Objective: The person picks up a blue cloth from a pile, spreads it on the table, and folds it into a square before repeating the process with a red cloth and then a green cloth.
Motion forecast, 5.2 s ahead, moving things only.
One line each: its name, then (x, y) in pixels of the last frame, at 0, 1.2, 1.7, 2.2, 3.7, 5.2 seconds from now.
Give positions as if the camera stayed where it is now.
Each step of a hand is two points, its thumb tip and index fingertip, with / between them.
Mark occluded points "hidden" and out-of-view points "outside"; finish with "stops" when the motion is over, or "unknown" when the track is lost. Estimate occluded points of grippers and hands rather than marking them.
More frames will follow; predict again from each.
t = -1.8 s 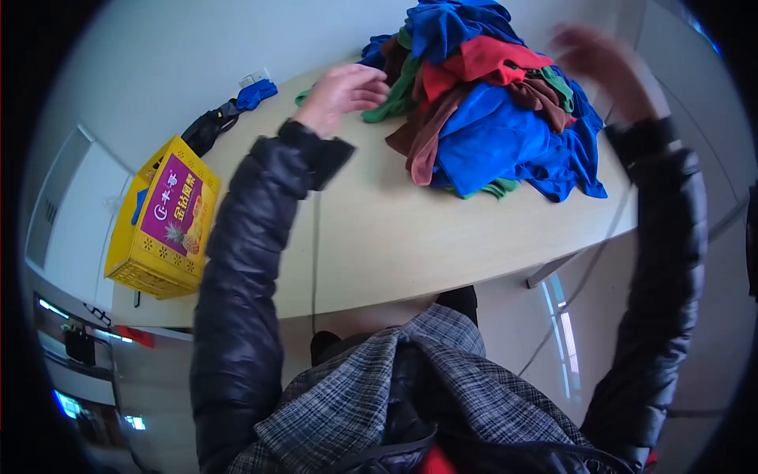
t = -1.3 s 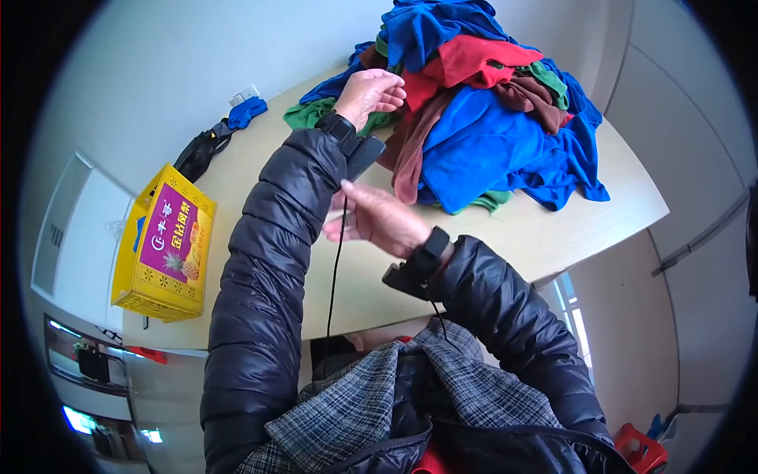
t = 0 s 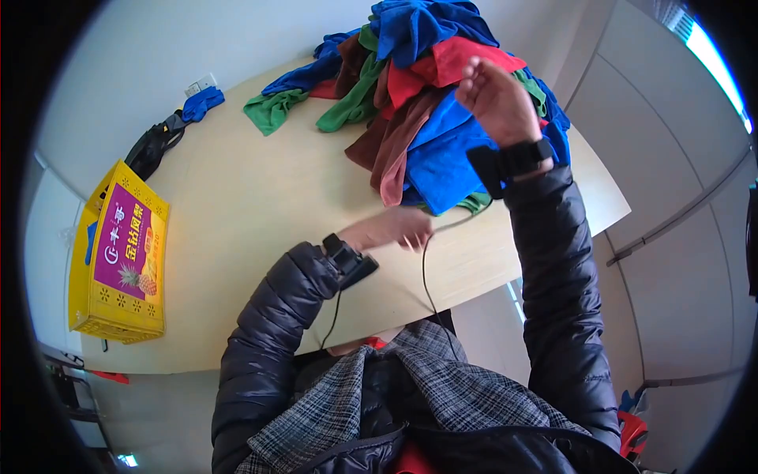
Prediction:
blue cloth: (424, 26) (424, 26) (446, 21) (376, 229) (277, 285) (237, 322)
left hand: (432, 223)/(424, 238) (371, 67)/(361, 62) (401, 35)/(401, 41) (213, 263)/(224, 261) (203, 337)/(198, 334) (164, 380)/(162, 377)
right hand: (486, 60)/(473, 63) (441, 155)/(443, 130) (434, 161)/(438, 142) (442, 184)/(435, 172) (376, 252)/(364, 241) (440, 235)/(430, 230)

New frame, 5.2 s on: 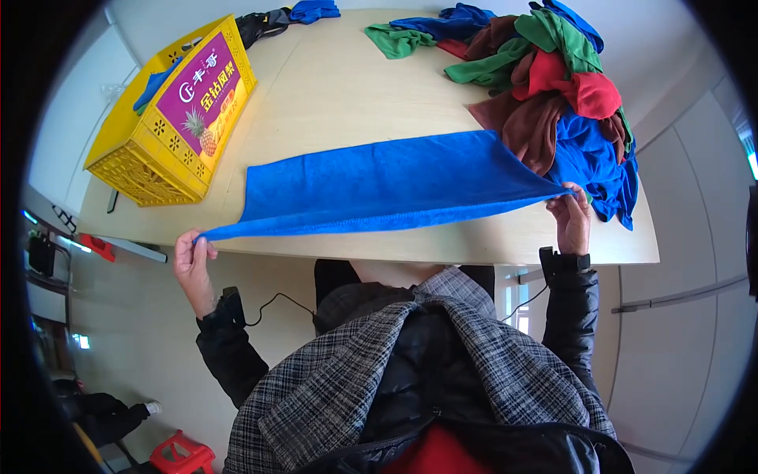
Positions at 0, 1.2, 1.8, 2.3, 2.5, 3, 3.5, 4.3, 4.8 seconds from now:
blue cloth: (385, 184) (397, 228) (394, 231) (387, 191) (393, 177) (414, 157) (444, 158) (447, 123) (407, 121)
left hand: (201, 240)/(201, 235) (393, 179)/(394, 173) (398, 179)/(397, 158) (410, 260)/(401, 248) (387, 281)/(384, 265) (357, 237)/(344, 220) (350, 213)/(349, 196) (277, 96)/(265, 88) (274, 42)/(260, 38)
right hand: (571, 191)/(565, 183) (415, 178)/(407, 175) (404, 182)/(396, 182) (402, 126)/(395, 126) (424, 88)/(414, 88) (494, 50)/(482, 46) (537, 53)/(525, 49) (565, 59)/(557, 53) (552, 70)/(551, 71)

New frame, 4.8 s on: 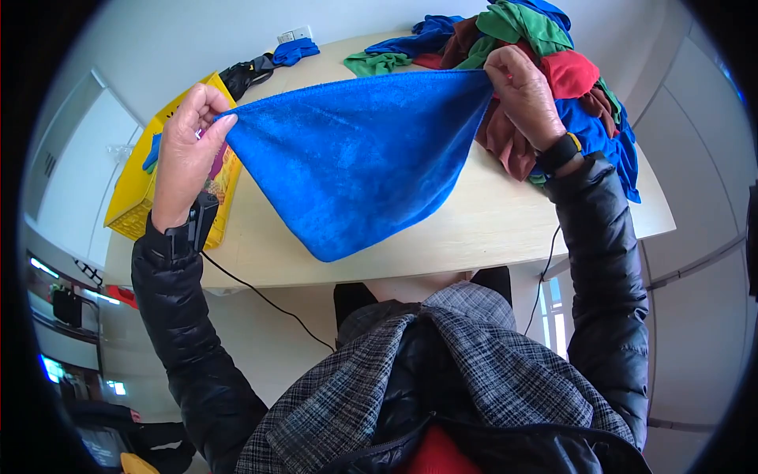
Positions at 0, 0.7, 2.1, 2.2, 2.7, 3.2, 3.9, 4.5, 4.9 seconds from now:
blue cloth: (353, 154) (420, 116) (374, 204) (375, 205) (381, 203) (384, 203) (375, 202) stops
left hand: (234, 115)/(222, 115) (304, 61)/(298, 56) (338, 275)/(338, 267) (337, 274)/(337, 268) (339, 273)/(339, 268) (338, 274)/(337, 268) (314, 267)/(314, 258) (333, 247)/(333, 225) (359, 207)/(354, 181)
right hand: (488, 66)/(488, 67) (529, 41)/(527, 34) (466, 216)/(458, 209) (469, 212)/(461, 208) (475, 215)/(467, 211) (478, 224)/(472, 219) (450, 254)/(446, 240) (428, 243)/(423, 224) (396, 210)/(394, 187)

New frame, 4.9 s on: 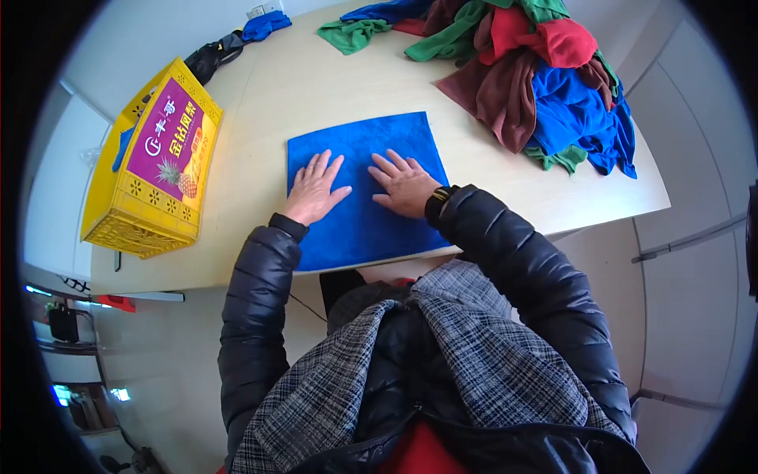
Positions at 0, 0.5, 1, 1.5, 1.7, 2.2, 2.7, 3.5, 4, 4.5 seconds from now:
blue cloth: (365, 190) (365, 190) (365, 190) (365, 190) (365, 190) (365, 190) (365, 190) (365, 190) (365, 190) (367, 206)
left hand: (344, 190)/(338, 161) (374, 178)/(375, 168) (451, 200)/(453, 197) (346, 140)/(356, 148) (325, 130)/(334, 135) (352, 140)/(347, 144) (335, 155)/(326, 132) (364, 224)/(354, 192) (323, 266)/(313, 233) (309, 288)/(307, 281)
right hand: (387, 192)/(383, 165) (431, 112)/(414, 122) (395, 126)/(396, 131) (388, 131)/(384, 140) (338, 191)/(333, 204) (331, 220)/(333, 228) (365, 149)/(373, 122) (375, 225)/(377, 186) (449, 220)/(458, 184) (456, 259)/(443, 234)

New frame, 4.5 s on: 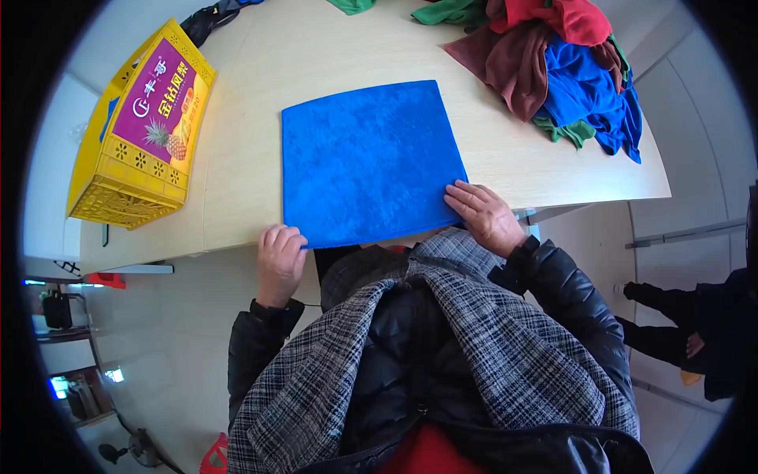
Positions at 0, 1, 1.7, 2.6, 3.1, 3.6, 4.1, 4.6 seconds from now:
blue cloth: (371, 161) (365, 132) (367, 131) (371, 163) stops
left hand: (303, 250)/(301, 242) (293, 120)/(287, 119) (292, 165)/(279, 148) (304, 206)/(290, 181) (348, 225)/(338, 190) (365, 215)/(361, 197) (337, 184)/(330, 155) (346, 177)/(337, 145)
right hand: (461, 223)/(449, 196) (425, 100)/(427, 100) (441, 134)/(452, 117) (455, 170)/(457, 147) (414, 210)/(417, 172) (436, 201)/(439, 173) (437, 200)/(438, 173) (396, 161)/(406, 130)

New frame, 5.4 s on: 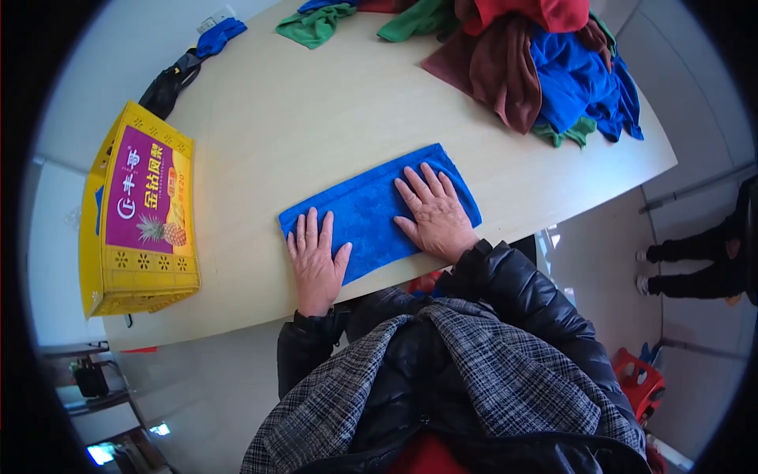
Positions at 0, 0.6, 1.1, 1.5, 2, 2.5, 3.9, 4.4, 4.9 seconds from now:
blue cloth: (378, 212) (378, 212) (375, 219) (366, 222) (411, 195) (412, 206) (394, 208) stops
left hand: (347, 243)/(327, 212) (307, 256)/(285, 252) (301, 251)/(303, 241) (300, 221)/(303, 207) (422, 173)/(415, 176) (400, 204)/(387, 190) (398, 219)/(368, 189) (423, 242)/(387, 207) (422, 257)/(392, 221)
right hand: (397, 219)/(400, 178) (427, 210)/(431, 172) (379, 281)/(381, 221) (364, 285)/(360, 230) (407, 292)/(398, 254) (412, 288)/(399, 253) (399, 220)/(389, 183) (404, 212)/(392, 179) (401, 207)/(392, 176)

